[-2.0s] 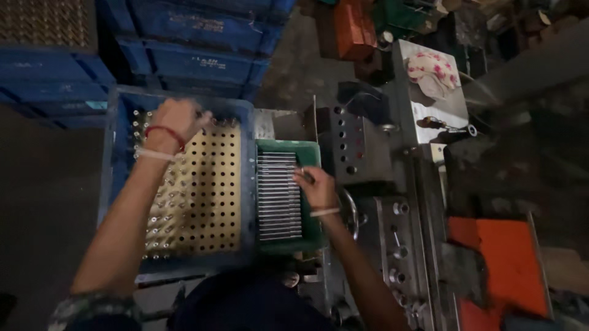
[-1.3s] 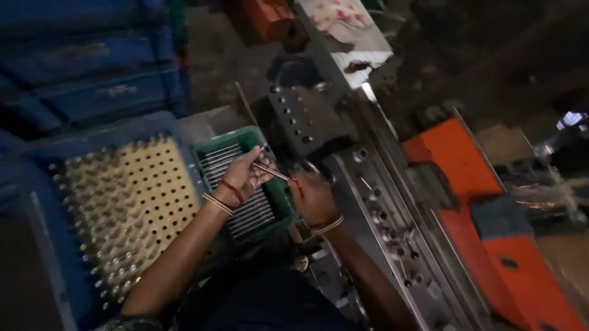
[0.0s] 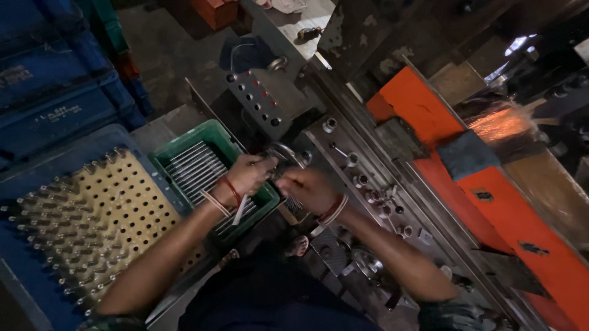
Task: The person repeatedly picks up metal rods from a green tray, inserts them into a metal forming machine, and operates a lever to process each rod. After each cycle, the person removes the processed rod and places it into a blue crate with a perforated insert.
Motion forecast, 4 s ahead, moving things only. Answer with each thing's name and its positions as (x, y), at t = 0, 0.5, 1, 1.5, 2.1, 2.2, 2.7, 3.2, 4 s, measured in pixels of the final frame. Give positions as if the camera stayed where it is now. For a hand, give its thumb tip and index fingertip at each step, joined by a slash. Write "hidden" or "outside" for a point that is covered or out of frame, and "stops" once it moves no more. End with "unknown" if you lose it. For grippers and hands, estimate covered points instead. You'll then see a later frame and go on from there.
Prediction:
shiny metal rod: (242, 206) (264, 181) (311, 146) (368, 104) (479, 141) (473, 149) hidden hidden (492, 155)
small metal wrench: (276, 178) (289, 174) hidden hidden hidden hidden hidden hidden hidden
left hand: (276, 160)/(267, 177) (268, 132)/(272, 133) (195, 164)/(198, 166) (408, 59)/(406, 62) (528, 105)/(523, 110) (524, 120)/(518, 124) (508, 145)/(503, 148) (494, 156)/(493, 158) (529, 115)/(524, 124)
right hand: (280, 186)/(282, 193) (295, 176)/(301, 193) (347, 321)/(348, 320) (539, 308)/(548, 305) outside outside outside outside outside

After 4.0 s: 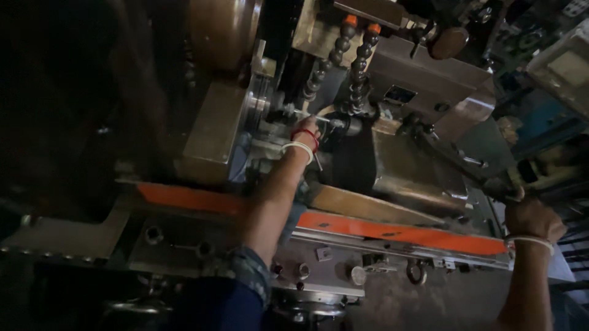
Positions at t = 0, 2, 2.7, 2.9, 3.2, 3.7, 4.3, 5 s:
shiny metal rod: (317, 158) (324, 144) (309, 118) (310, 117) (311, 117) (287, 115) hidden hidden
shiny metal rod: (311, 116) (305, 125) (299, 126) (300, 125) (302, 125) (313, 117) (21, 318) outside
long dark machine lever: (466, 169) (468, 170) (468, 166) (462, 171) (465, 168) (440, 165) hidden hidden
small metal wrench: hidden hidden hidden hidden hidden hidden (133, 275) outside
left hand: (315, 109)/(318, 117) (309, 142)/(310, 129) (291, 106)/(296, 108) (289, 111)/(292, 114) (293, 119)/(297, 116) (325, 126)/(327, 120) (28, 292)/(40, 304) outside
right hand: (517, 184)/(523, 205) (517, 191)/(522, 218) (523, 182)/(528, 207) (512, 198)/(523, 219) (516, 197)/(535, 201) (265, 276)/(259, 265) (141, 289)/(151, 287) outside

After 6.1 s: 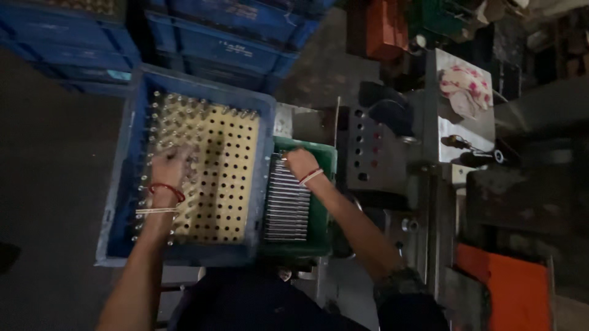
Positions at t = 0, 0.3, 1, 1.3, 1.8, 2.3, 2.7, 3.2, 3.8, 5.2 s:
shiny metal rod: hidden (216, 136) (275, 157) (296, 188) (330, 231) (360, 248) (306, 245) (329, 230) (385, 218) hidden
left hand: (190, 143)/(193, 150) (225, 129)/(206, 145) (268, 137)/(257, 144) (276, 148)/(276, 167) (344, 192)/(344, 197) (366, 224)/(350, 233) (364, 230)/(343, 238) (362, 196)/(362, 200) (421, 202)/(420, 205) outside
right hand: (285, 160)/(287, 159) (284, 163)/(285, 162) (299, 182)/(304, 172) (314, 205)/(316, 212) (330, 254)/(338, 250) (365, 269)/(368, 264) (350, 263)/(349, 270) (369, 265)/(361, 281) outside outside

